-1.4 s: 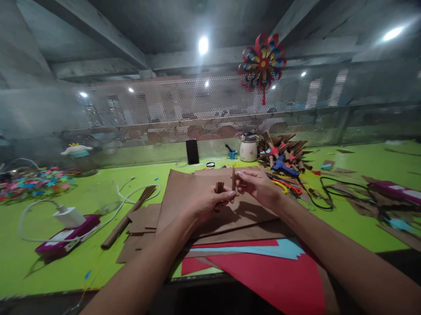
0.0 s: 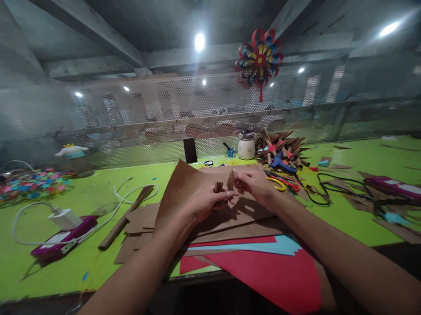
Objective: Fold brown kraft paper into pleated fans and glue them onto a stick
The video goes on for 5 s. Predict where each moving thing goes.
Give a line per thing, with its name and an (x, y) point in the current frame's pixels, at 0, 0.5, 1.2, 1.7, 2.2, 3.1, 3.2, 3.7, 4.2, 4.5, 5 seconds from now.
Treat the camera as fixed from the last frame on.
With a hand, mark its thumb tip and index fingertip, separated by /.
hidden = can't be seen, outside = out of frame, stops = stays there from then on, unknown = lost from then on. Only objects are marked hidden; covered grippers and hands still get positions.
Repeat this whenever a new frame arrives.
pleated brown paper piece: (218, 187) (215, 186) (216, 186) (212, 185) (215, 186) (220, 187) (220, 187) (228, 191) (233, 190) (231, 189) (229, 186)
pleated brown paper piece: (231, 181) (228, 182) (231, 180) (229, 178) (232, 187) (238, 184) (238, 183) (240, 175) (245, 171) (243, 174) (243, 174)
left hand: (235, 193)/(238, 196) (230, 193)/(223, 194) (233, 191)/(231, 195) (230, 188)/(230, 191) (234, 192)/(236, 194) (228, 201)/(235, 193) (228, 200)/(236, 192) (234, 197)/(239, 196) (235, 192)/(236, 196) (233, 190)/(233, 194) (232, 189)/(233, 192)
right hand: (235, 173)/(235, 184) (232, 175)/(232, 184) (239, 167)/(233, 179) (233, 175)/(231, 185) (231, 174)/(223, 185) unknown

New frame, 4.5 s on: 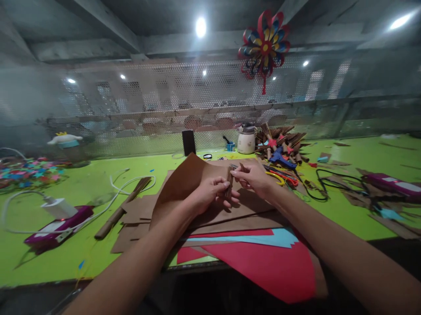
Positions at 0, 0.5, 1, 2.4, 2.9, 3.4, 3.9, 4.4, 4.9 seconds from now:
pleated brown paper piece: (243, 167) (243, 168) (241, 169) (238, 174) (237, 174) (244, 172) stops
left hand: (232, 183)/(232, 187) (231, 182)/(231, 185) (231, 185)/(229, 191) (228, 181)/(225, 184) stops
right hand: (231, 172)/(237, 176) (231, 172)/(237, 177) (230, 174)/(236, 178) (227, 180)/(233, 184) (226, 181)/(232, 184) (244, 155)/(231, 171) (249, 152)/(233, 168) (244, 158)/(232, 171) (241, 161)/(231, 171)

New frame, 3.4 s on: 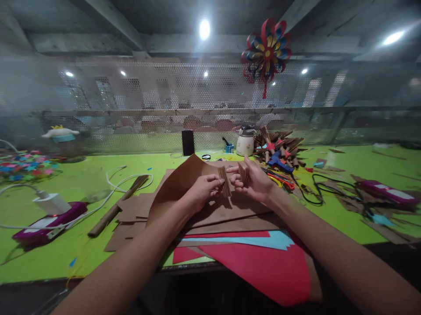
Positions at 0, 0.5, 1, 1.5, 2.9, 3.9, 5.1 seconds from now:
left hand: (227, 181)/(223, 185) (227, 181)/(222, 184) (226, 181)/(223, 185) (226, 181)/(223, 185) (225, 180)/(224, 185) (226, 180)/(225, 185) (220, 173)/(218, 179)
right hand: (243, 157)/(230, 172) (249, 154)/(232, 169) (243, 159)/(232, 172) (241, 162)/(230, 173) (229, 179)/(234, 181) stops

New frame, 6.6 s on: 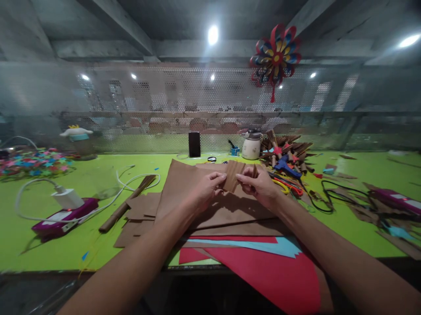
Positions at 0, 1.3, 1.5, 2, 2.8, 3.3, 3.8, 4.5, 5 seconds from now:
pleated brown paper piece: (233, 177) (234, 178) (233, 178) (235, 175) (236, 168) (236, 169) (231, 169) (232, 169) (233, 173)
pleated brown paper piece: (255, 172) (256, 173) (255, 173) (256, 172) (258, 170) (258, 172) (254, 173) (256, 172) (245, 178)
left hand: (228, 176)/(228, 180) (236, 183)/(233, 185) (231, 182)/(230, 184) (229, 180)/(229, 181) (225, 177)/(223, 174) (225, 173)/(228, 179) (226, 176)/(226, 179) (225, 173)/(226, 178) (221, 172)/(222, 179)

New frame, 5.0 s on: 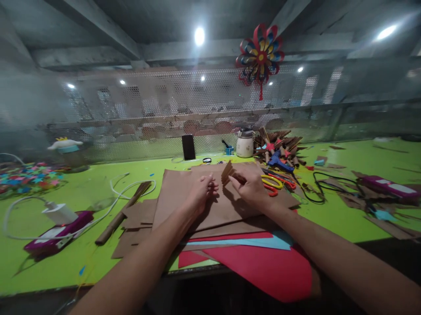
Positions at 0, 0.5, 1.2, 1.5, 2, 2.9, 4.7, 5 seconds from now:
pleated brown paper piece: (227, 173) (224, 177) (223, 177) (224, 176) (221, 180) (219, 176) (198, 166) (193, 161)
pleated brown paper piece: (239, 178) (226, 179) (226, 179) (225, 180) (222, 183) (222, 180) (203, 166) (199, 163)
red and yellow handled scissors: (270, 182) (270, 182) (270, 182) (270, 182) (270, 182) (270, 182) hidden (217, 183)
left hand: (215, 174)/(217, 181) (225, 180)/(228, 185) (226, 182)/(226, 185) (223, 181)/(224, 184) (224, 186)/(223, 187) (221, 181)/(225, 177) (200, 168)/(202, 171) (195, 163)/(197, 165)
right hand: (232, 179)/(234, 184) (230, 191)/(224, 191) (226, 191)/(221, 189) (227, 191)/(221, 189) (224, 195)/(220, 197) (224, 196)/(221, 196) unknown

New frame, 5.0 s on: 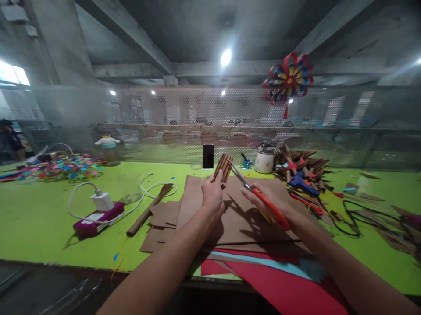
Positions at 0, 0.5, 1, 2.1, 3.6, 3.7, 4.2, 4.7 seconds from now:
right hand: (243, 192)/(251, 197) (243, 197)/(245, 196) (246, 195)/(245, 198) (246, 195)/(247, 204) stops

